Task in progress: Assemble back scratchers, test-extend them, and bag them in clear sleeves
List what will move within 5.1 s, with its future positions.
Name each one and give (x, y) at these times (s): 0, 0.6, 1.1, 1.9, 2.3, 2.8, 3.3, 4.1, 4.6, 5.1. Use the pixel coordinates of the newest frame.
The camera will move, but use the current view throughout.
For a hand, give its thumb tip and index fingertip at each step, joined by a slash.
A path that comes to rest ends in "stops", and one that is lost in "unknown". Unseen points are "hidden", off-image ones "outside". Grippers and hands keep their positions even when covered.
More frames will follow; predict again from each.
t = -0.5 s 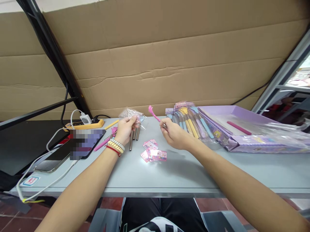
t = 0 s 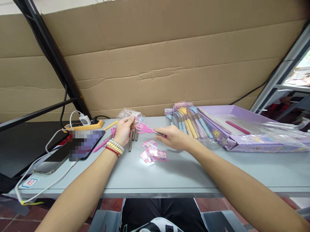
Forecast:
pink back scratcher with pink grip: (156, 133) (153, 130) (155, 126) (156, 123) (155, 124) (152, 123) (150, 124) (146, 126) (143, 125) (140, 126)
clear plastic sleeve: (131, 116) (130, 115) (130, 115) (132, 115) (135, 118) (137, 117) (136, 119) (124, 114) (127, 120) (131, 121)
left hand: (136, 115)/(135, 121) (135, 115)/(133, 121) (133, 113)/(131, 118) (134, 112)/(134, 118) (140, 116)/(140, 123) (146, 121)/(147, 126) (148, 123)/(147, 128) (155, 134)/(153, 135) (134, 115)/(133, 120) (136, 116)/(137, 121)
right hand: (156, 137)/(154, 137) (156, 134)/(158, 138) (162, 131)/(164, 131) (160, 127)/(164, 132) (159, 129)/(159, 130) (156, 134)/(158, 117) (157, 133)/(158, 117) (154, 129)/(154, 125) (160, 140)/(152, 127) (159, 144)/(154, 127)

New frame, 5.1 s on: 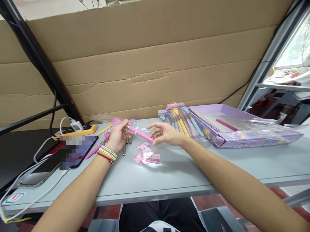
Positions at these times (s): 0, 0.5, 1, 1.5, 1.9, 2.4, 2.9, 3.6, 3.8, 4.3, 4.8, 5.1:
pink back scratcher with pink grip: (133, 130) (132, 127) (134, 125) (135, 122) (130, 120) (132, 120) (138, 120) (139, 124) (141, 124) stops
clear plastic sleeve: (124, 124) (128, 124) (131, 123) (134, 120) (128, 120) (130, 118) (137, 118) (138, 122) stops
left hand: (129, 120)/(130, 125) (141, 127)/(142, 133) (146, 131)/(143, 133) (146, 130)/(144, 132) (140, 125)/(139, 128) (143, 128)/(141, 131) (150, 139)/(149, 134) (150, 143)/(147, 137) (151, 145)/(148, 138) (147, 145)/(149, 136) (151, 144)/(150, 136) (151, 144)/(150, 137)
right hand: (152, 146)/(147, 130) (148, 146)/(144, 130) (149, 145)/(141, 129) (149, 143)/(142, 127) (148, 154)/(142, 131) (148, 142)/(148, 142) (149, 139)/(153, 140) (152, 143)/(151, 143) (152, 145)/(154, 146) (151, 140)/(157, 145) (146, 144)/(157, 145) (149, 146)/(159, 145)

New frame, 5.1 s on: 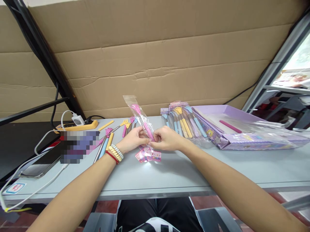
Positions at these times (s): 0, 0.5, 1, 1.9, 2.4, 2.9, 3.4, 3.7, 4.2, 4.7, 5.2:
pink back scratcher with pink grip: (144, 122) (144, 124) (143, 123) (142, 127) (141, 127) (144, 121) (145, 121) (143, 118) (143, 117) (137, 118) (140, 118)
clear plastic sleeve: (142, 121) (141, 121) (140, 121) (139, 125) (139, 125) (143, 119) (144, 118) (142, 116) (141, 114) (136, 115) (139, 114)
left hand: (153, 142)/(152, 135) (155, 141)/(151, 136) (154, 137)/(150, 137) (138, 120)/(140, 121) (139, 119)/(138, 123) (155, 137)/(152, 135) (154, 143)/(152, 133) (153, 137)/(152, 127) (153, 137)/(151, 130) (145, 133)/(143, 131) (146, 135)/(146, 130)
right hand: (150, 144)/(161, 143) (153, 144)/(162, 142) (156, 140)/(161, 141) (158, 142)/(164, 140) (157, 142)/(163, 141) (151, 140)/(159, 143) (153, 143)/(155, 144) (152, 141)/(152, 141) (151, 139)/(153, 132) (152, 159)/(157, 149) (155, 158)/(161, 150)

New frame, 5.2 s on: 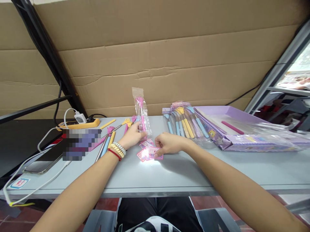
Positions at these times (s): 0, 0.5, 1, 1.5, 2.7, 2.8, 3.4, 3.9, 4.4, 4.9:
pink back scratcher with pink grip: (142, 117) (146, 116) (151, 118) (158, 122) (161, 122) (161, 122) (157, 119) stops
clear plastic sleeve: (141, 113) (147, 113) (152, 116) (161, 120) (164, 120) (164, 120) (163, 117) stops
pink label card: (155, 153) (155, 152) (162, 128) (182, 106) (192, 105) (192, 105) (194, 103) (188, 103) (184, 106) (182, 107)
left hand: (148, 134)/(148, 129) (147, 135)/(148, 126) (147, 135)/(147, 134) (146, 133)/(150, 131) (144, 130)/(148, 127) (144, 130)/(148, 127) (142, 126)/(142, 124) (145, 127)/(144, 125) stops
right hand: (156, 157)/(163, 150) (156, 155)/(162, 149) (162, 129)/(163, 130) (179, 109)/(181, 112) (191, 104)/(194, 107) (191, 104)/(194, 106) (194, 102)/(199, 103) (186, 105)/(197, 101) (188, 104)/(189, 103) (186, 103)/(190, 102)

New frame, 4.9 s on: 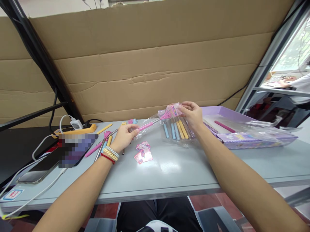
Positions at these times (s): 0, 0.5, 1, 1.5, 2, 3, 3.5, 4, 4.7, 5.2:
pink back scratcher with pink grip: (153, 122) (154, 124) (156, 130) (142, 121) (142, 121) (173, 110) (192, 122) (191, 125) (187, 120) (187, 120)
clear plastic sleeve: (156, 121) (157, 122) (157, 130) (142, 120) (142, 120) (171, 108) (191, 120) (190, 124) (187, 119) (187, 119)
pink label card: (175, 109) (176, 109) (172, 108) (141, 93) (133, 98) (165, 97) (180, 106) stops
left hand: (141, 131)/(140, 128) (143, 132)/(141, 130) (148, 145)/(149, 145) (147, 133)/(144, 131) (151, 137)/(142, 135) (147, 133)/(146, 130) (147, 135)/(146, 134) (145, 138)/(144, 137) (138, 143)/(142, 143) (132, 136)/(133, 136)
right hand: (178, 106)/(182, 105) (176, 109)/(179, 108) (174, 107)/(179, 104) (146, 147)/(145, 137) (145, 146)/(155, 145) (172, 119)/(177, 125) (187, 127)/(190, 128) (183, 122)/(187, 121) (156, 141)/(158, 139) (155, 145)/(158, 142)

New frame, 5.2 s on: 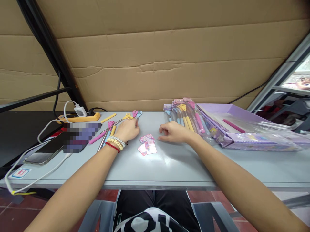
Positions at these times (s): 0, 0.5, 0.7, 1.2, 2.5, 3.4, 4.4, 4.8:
pink back scratcher with bare metal shaft: (134, 117) (134, 117) (134, 117) (133, 123) (172, 118) (175, 116) (163, 125) (163, 126)
left hand: (136, 127)/(137, 127) (132, 128)/(132, 128) (132, 128)/(132, 128) (135, 127)/(131, 129) (149, 129)/(147, 132) (148, 136)/(143, 137) (127, 126)/(125, 125) (123, 125)/(121, 126)
right hand: (160, 139)/(163, 136) (160, 139)/(162, 137) (160, 139)/(162, 138) (160, 140)/(162, 138) (155, 126)/(153, 127) (161, 116)/(172, 127) (159, 128)/(168, 131) (159, 129)/(168, 132)

